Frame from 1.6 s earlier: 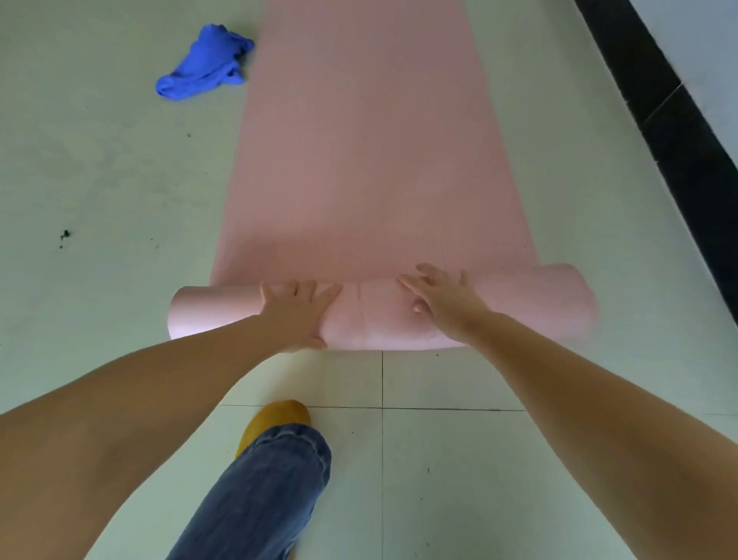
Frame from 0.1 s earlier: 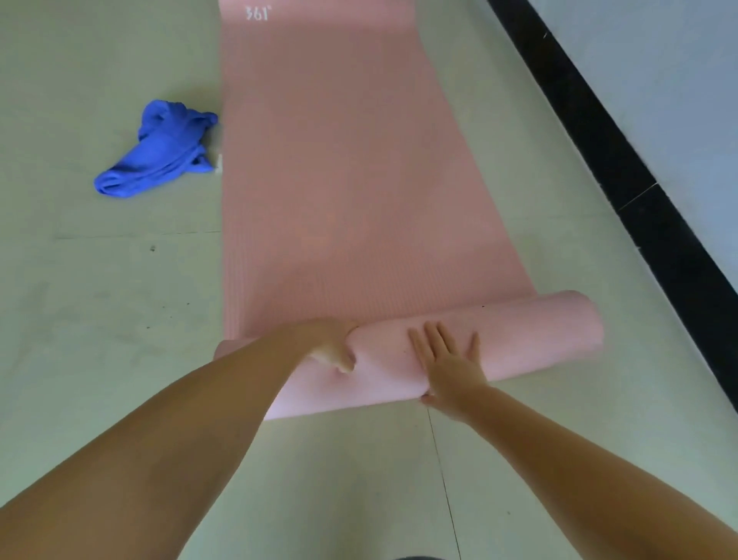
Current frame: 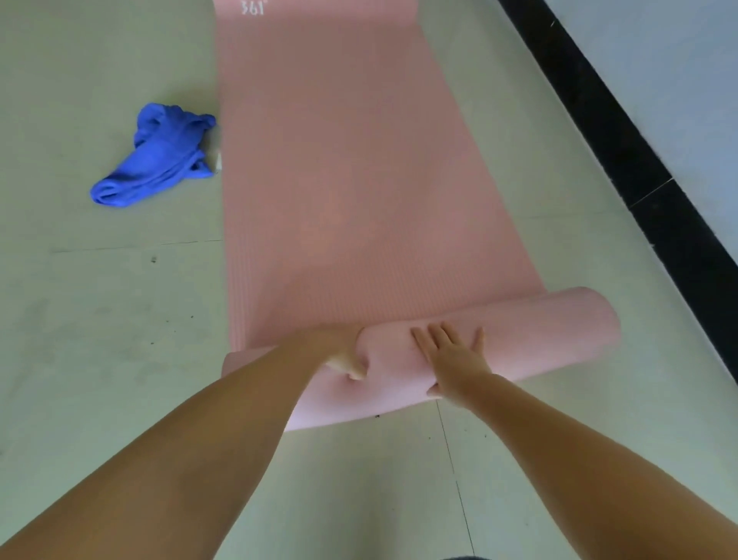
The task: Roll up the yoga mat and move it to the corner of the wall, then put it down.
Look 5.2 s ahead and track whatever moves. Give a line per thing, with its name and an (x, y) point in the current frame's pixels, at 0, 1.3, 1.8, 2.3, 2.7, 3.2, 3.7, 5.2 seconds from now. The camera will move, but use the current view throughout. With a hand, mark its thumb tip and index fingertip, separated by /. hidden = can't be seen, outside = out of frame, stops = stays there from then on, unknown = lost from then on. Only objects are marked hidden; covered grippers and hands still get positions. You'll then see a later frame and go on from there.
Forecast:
pink yoga mat: (381, 237) (377, 172) (367, 156) (384, 132) (366, 107) (355, 95) (364, 129) (361, 121)
left hand: (359, 377)/(365, 341) (350, 303)/(378, 244) (341, 296)/(352, 229) (335, 250)/(344, 195) (329, 275)/(328, 194) (326, 184)/(335, 155) (329, 228)/(340, 199) (304, 237)/(328, 169)
right hand: (424, 385)/(414, 323) (414, 287)/(396, 258) (391, 245)/(372, 215) (402, 255)/(390, 193) (397, 200)/(376, 179) (395, 182)/(377, 133) (415, 243)/(393, 196) (406, 219)/(393, 170)

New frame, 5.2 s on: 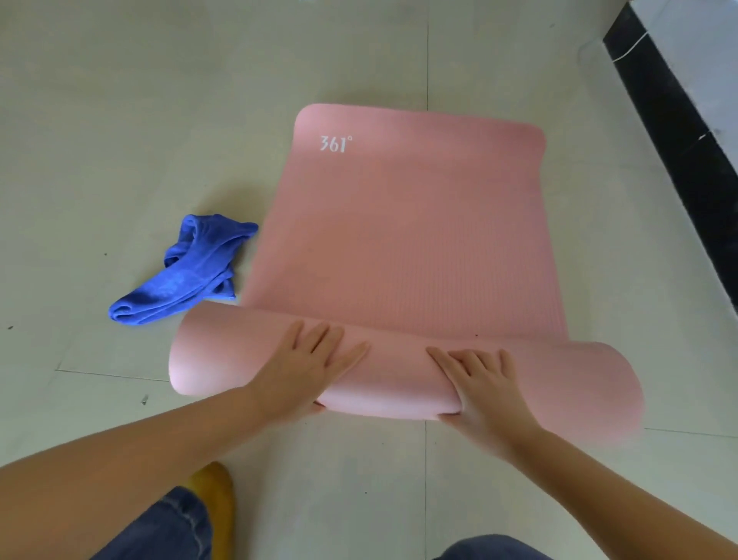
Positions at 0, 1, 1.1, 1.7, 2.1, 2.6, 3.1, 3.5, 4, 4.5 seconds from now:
pink yoga mat: (406, 283) (418, 248) (420, 245) (415, 368) (419, 335) (414, 320) (416, 323) (407, 407) (423, 346) (391, 271)
left hand: (303, 427)/(351, 340) (357, 358)/(373, 270) (358, 341)/(374, 265) (339, 440)/(376, 358) (346, 401)/(371, 318) (348, 376)/(370, 298) (341, 399)/(381, 315) (350, 427)/(390, 340) (246, 319)/(216, 315) (254, 182)/(246, 187)
right hand: (440, 429)/(435, 354) (434, 334)/(430, 257) (438, 324)/(428, 256) (456, 442)/(418, 365) (445, 322)/(448, 281) (416, 400)/(406, 309) (425, 374)/(405, 299) (424, 426)/(397, 350) (449, 294)/(433, 287) (482, 261)/(467, 250)

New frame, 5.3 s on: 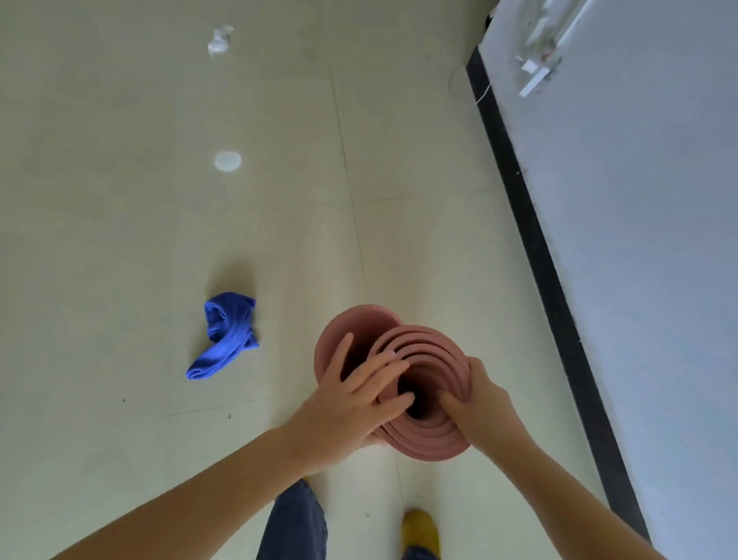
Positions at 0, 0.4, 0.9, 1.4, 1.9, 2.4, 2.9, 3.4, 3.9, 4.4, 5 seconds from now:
pink yoga mat: (406, 387) (435, 397) (450, 473) (499, 489) outside hidden hidden hidden hidden hidden hidden
left hand: (387, 428)/(408, 388) (418, 368)/(372, 330) (421, 475)/(414, 406) (455, 463)/(483, 414) outside unknown
right hand: (438, 389)/(449, 363) (446, 402)/(462, 373) (475, 469)/(474, 429) (515, 504)/(531, 457) outside unknown

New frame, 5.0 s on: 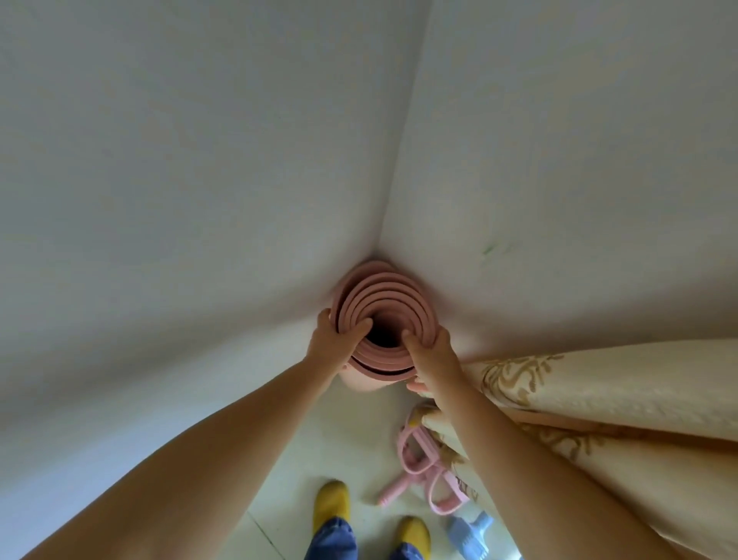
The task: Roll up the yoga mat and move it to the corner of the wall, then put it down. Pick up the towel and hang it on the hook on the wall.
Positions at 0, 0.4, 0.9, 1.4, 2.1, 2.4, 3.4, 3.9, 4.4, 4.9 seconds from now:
pink yoga mat: (384, 326) (382, 321) (372, 335) (374, 266) stops
left hand: (374, 318)/(347, 311) (364, 331)/(320, 316) (242, 429)/(220, 362) unknown
right hand: (402, 330)/(427, 324) (416, 345)/(455, 337) (355, 421)/(354, 353) unknown

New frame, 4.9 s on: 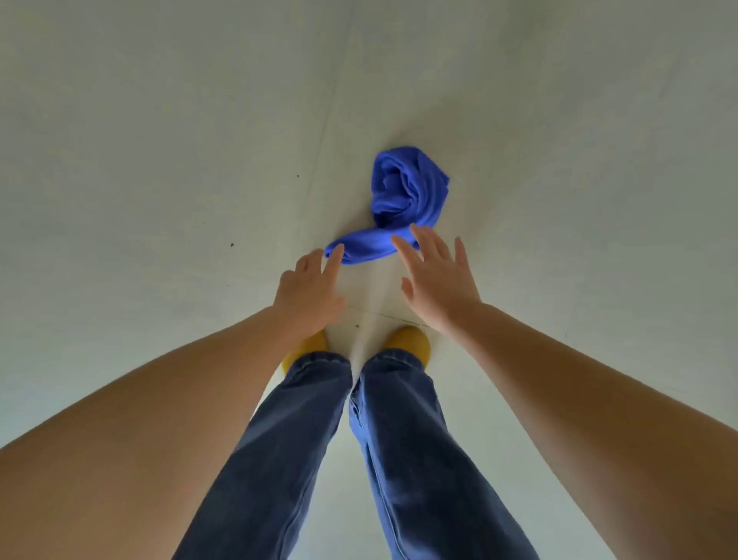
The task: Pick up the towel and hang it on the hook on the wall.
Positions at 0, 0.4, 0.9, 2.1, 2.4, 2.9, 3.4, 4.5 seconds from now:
blue towel: (400, 202) (402, 200) (514, 258) hidden hidden hidden hidden hidden
left hand: (342, 290)/(336, 240) (354, 261)/(350, 251) (428, 188)/(425, 182) unknown
right hand: (407, 271)/(399, 228) (394, 246)/(390, 235) (565, 224)/(598, 228) unknown

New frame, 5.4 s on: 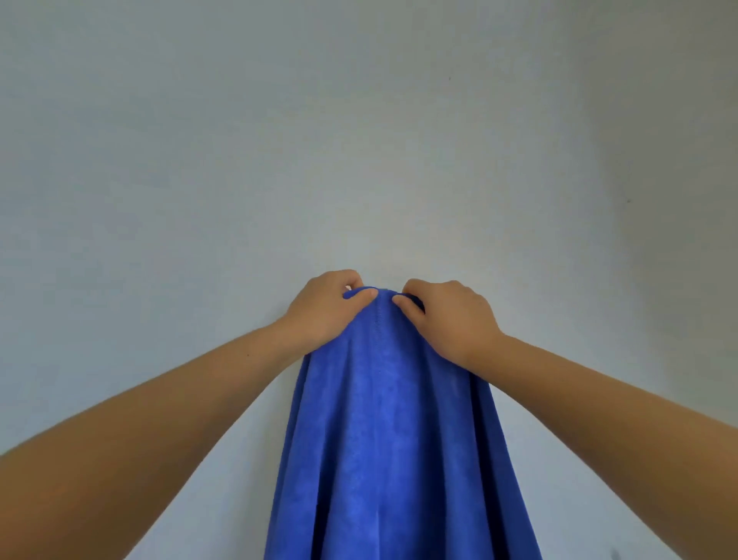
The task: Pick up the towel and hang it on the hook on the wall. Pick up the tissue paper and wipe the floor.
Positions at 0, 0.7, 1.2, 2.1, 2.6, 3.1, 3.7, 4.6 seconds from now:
blue towel: (398, 433) (387, 480) (393, 513) hidden hidden hidden hidden hidden
left hand: (372, 287)/(359, 304) (371, 340)/(367, 361) (176, 536)/(184, 552) unknown
right hand: (400, 289)/(412, 308) (409, 337)/(408, 337) (255, 559)/(242, 533) unknown

